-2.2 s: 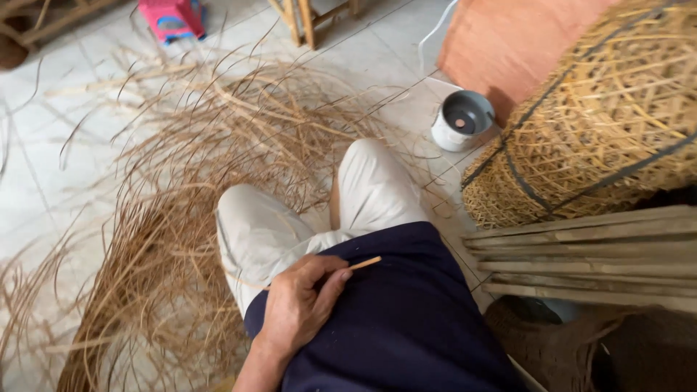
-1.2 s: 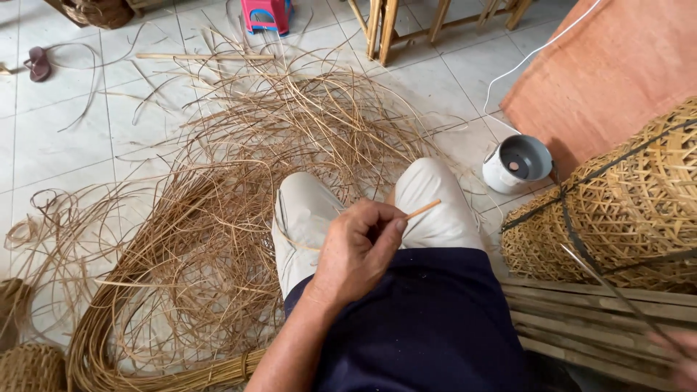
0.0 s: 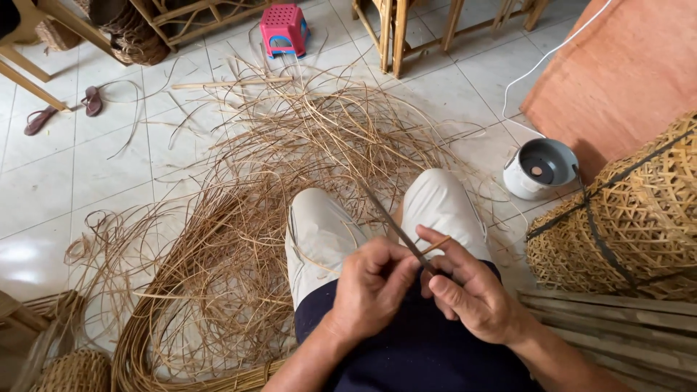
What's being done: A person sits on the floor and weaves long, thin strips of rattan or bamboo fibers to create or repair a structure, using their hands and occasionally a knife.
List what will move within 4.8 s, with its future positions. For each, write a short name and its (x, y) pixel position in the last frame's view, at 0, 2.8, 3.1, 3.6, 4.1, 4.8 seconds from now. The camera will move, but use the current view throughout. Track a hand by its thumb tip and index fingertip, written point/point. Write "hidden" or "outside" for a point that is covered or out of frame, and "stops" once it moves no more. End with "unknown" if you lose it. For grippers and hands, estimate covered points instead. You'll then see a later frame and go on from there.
long thin rattan strip: (433, 246) (438, 265) (337, 259) (532, 266) (495, 276) (467, 273)
left hand: (415, 262)/(411, 266) (423, 273)/(423, 262) (468, 287)/(467, 276) (517, 277)/(526, 263) (476, 285)/(478, 274) (460, 292)/(463, 292)
right hand: (436, 284)/(420, 232) (686, 357)/(684, 373) (572, 274)/(512, 267) (564, 265)/(526, 281) (537, 277)/(493, 289) (481, 267)/(486, 256)

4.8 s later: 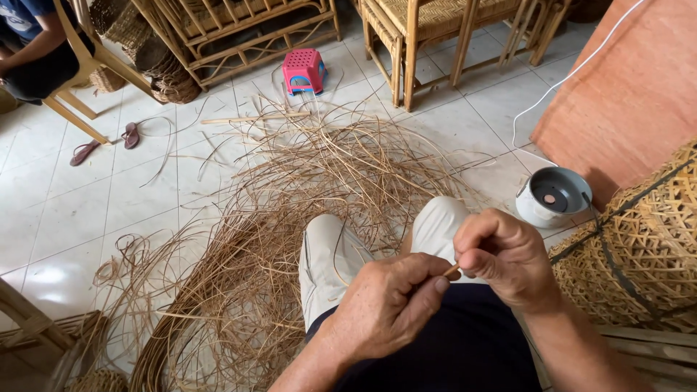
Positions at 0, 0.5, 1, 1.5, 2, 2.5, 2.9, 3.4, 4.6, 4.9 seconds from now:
long thin rattan strip: (452, 269) (448, 267) (447, 271) (441, 264) (444, 261) (437, 302) (440, 309) (454, 287) (353, 254) (426, 283)
left hand: (444, 285)/(448, 286) (441, 285)/(448, 275) (443, 292)/(448, 281) (429, 273)/(436, 260) (433, 263)/(435, 255) (428, 311)/(430, 288) (429, 301)/(429, 297) (396, 253)/(409, 257) (443, 267)/(438, 265) (407, 246)/(412, 249)
right hand: (464, 264)/(470, 255) (460, 274)/(444, 245) (457, 264)/(434, 260) (455, 247)/(436, 244) (457, 263)/(441, 281) (449, 311)/(438, 320) (453, 317)/(452, 328) (498, 300)/(484, 312) (465, 285)/(440, 285) (463, 293)/(443, 301)

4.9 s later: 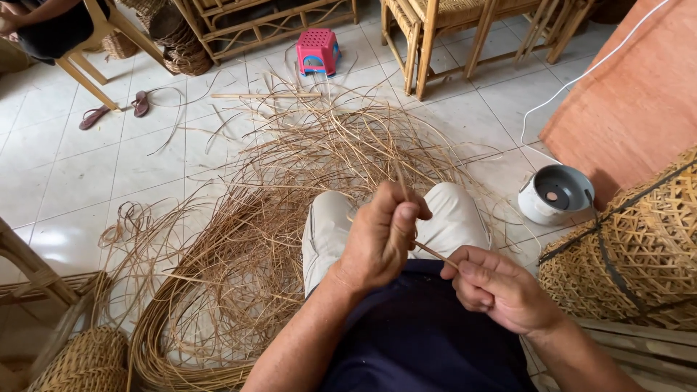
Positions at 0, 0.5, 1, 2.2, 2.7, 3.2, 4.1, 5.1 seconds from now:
long thin rattan strip: (431, 252) (460, 236) (457, 255) (377, 159) (528, 33) (260, 217) (447, 177) (402, 233)
left hand: (418, 210)/(421, 216) (437, 230)/(418, 224) (441, 261)/(413, 252) (272, 187)/(274, 177) (10, 84)/(9, 88) (201, 86)/(187, 35) (440, 174)/(432, 188) (385, 215)/(392, 245)
right hand: (466, 267)/(446, 274) (492, 249)/(471, 256) (444, 273)/(420, 261) unknown

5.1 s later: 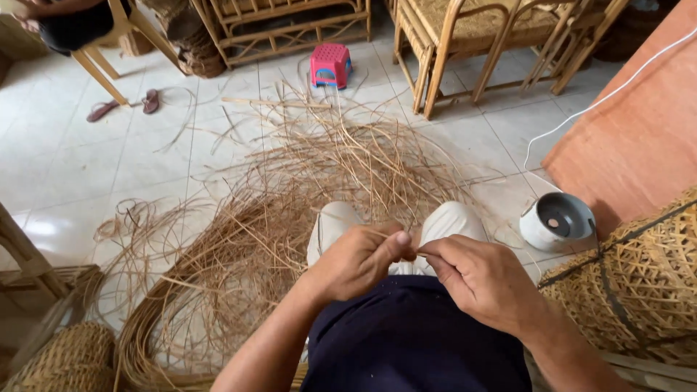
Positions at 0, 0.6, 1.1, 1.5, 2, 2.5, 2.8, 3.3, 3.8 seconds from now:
long thin rattan strip: (418, 253) (329, 222) (421, 253) (372, 253) (409, 257) (428, 238) (415, 234) (415, 244) (428, 248)
left hand: (405, 235)/(406, 264) (359, 217)/(371, 247) (426, 271)/(413, 242) (409, 247)/(404, 267) (347, 232)/(369, 264) (437, 257)/(415, 254) (434, 232)/(427, 254) (362, 213)/(374, 243) (418, 247)/(415, 249)
right hand: (434, 265)/(426, 255) (458, 269)/(451, 254) (429, 262)/(446, 277) (427, 269)/(450, 280) (475, 268)/(476, 266) (433, 248)/(460, 264) (430, 249)/(454, 270) (475, 266)/(484, 272) (444, 250)/(457, 258)

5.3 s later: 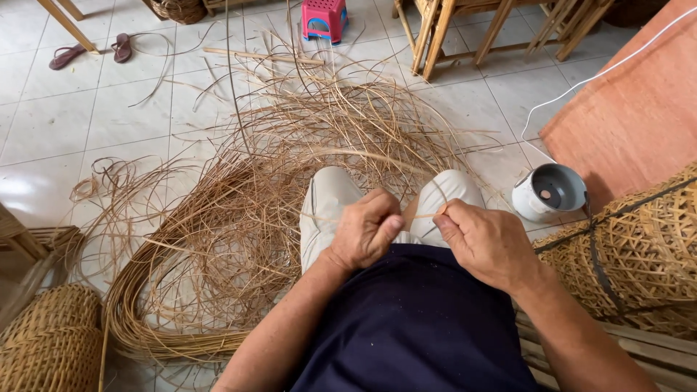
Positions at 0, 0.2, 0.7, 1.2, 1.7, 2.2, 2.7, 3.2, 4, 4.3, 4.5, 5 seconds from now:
long thin rattan strip: (423, 216) (420, 225) (411, 228) (411, 230) (389, 238) (414, 231) (424, 223) (431, 219) (418, 231) (414, 228) (419, 230) (396, 212)
left hand: (401, 219)/(396, 223) (434, 232)/(413, 225) (382, 199)/(386, 227) (388, 229)/(383, 235) (422, 226)/(411, 243) (373, 212)/(383, 231) (410, 232)/(401, 234) (406, 222)/(410, 211) (395, 211)/(407, 221) (366, 200)/(387, 208) (401, 223)/(408, 224) (413, 218)/(412, 226)
right hand: (437, 217)/(451, 229) (422, 229)/(447, 246) (446, 234)/(454, 245) (442, 238)/(445, 235) (426, 236)/(437, 246) (459, 238)/(459, 246) (443, 233)/(445, 226) (465, 218)/(472, 223) (446, 232)/(453, 244) (463, 240)/(466, 249) (445, 246)/(443, 233) (425, 233)/(437, 250)

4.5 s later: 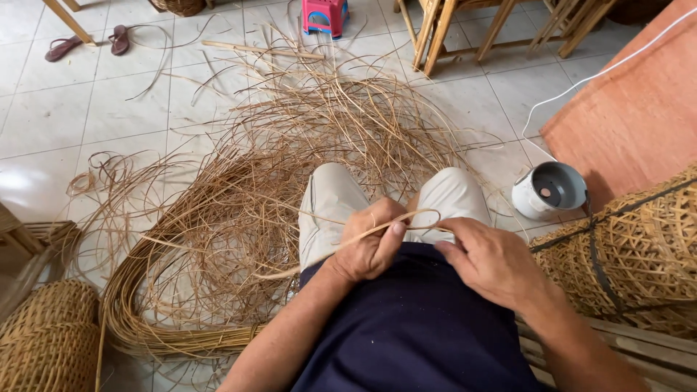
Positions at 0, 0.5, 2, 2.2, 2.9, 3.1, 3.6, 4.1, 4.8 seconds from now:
long thin rattan strip: (419, 226) (397, 208) (416, 225) (410, 219) (416, 213) (417, 229) (416, 222) (414, 215) (410, 229)
left hand: (402, 219)/(408, 220) (414, 214)/(412, 222) (391, 201)/(398, 219) (359, 184)/(372, 205) (433, 222)/(417, 223) (412, 209)/(411, 224) (358, 197)/(361, 213) (409, 224)/(395, 218) (356, 204)/(358, 225)
right hand: (445, 242)/(444, 229) (426, 229)/(437, 246) (443, 231)/(448, 243) (462, 236)/(465, 246) (424, 231)/(438, 244) (428, 233)/(435, 241) (469, 235)/(479, 241) (427, 231)/(439, 241) (456, 237)/(461, 249)

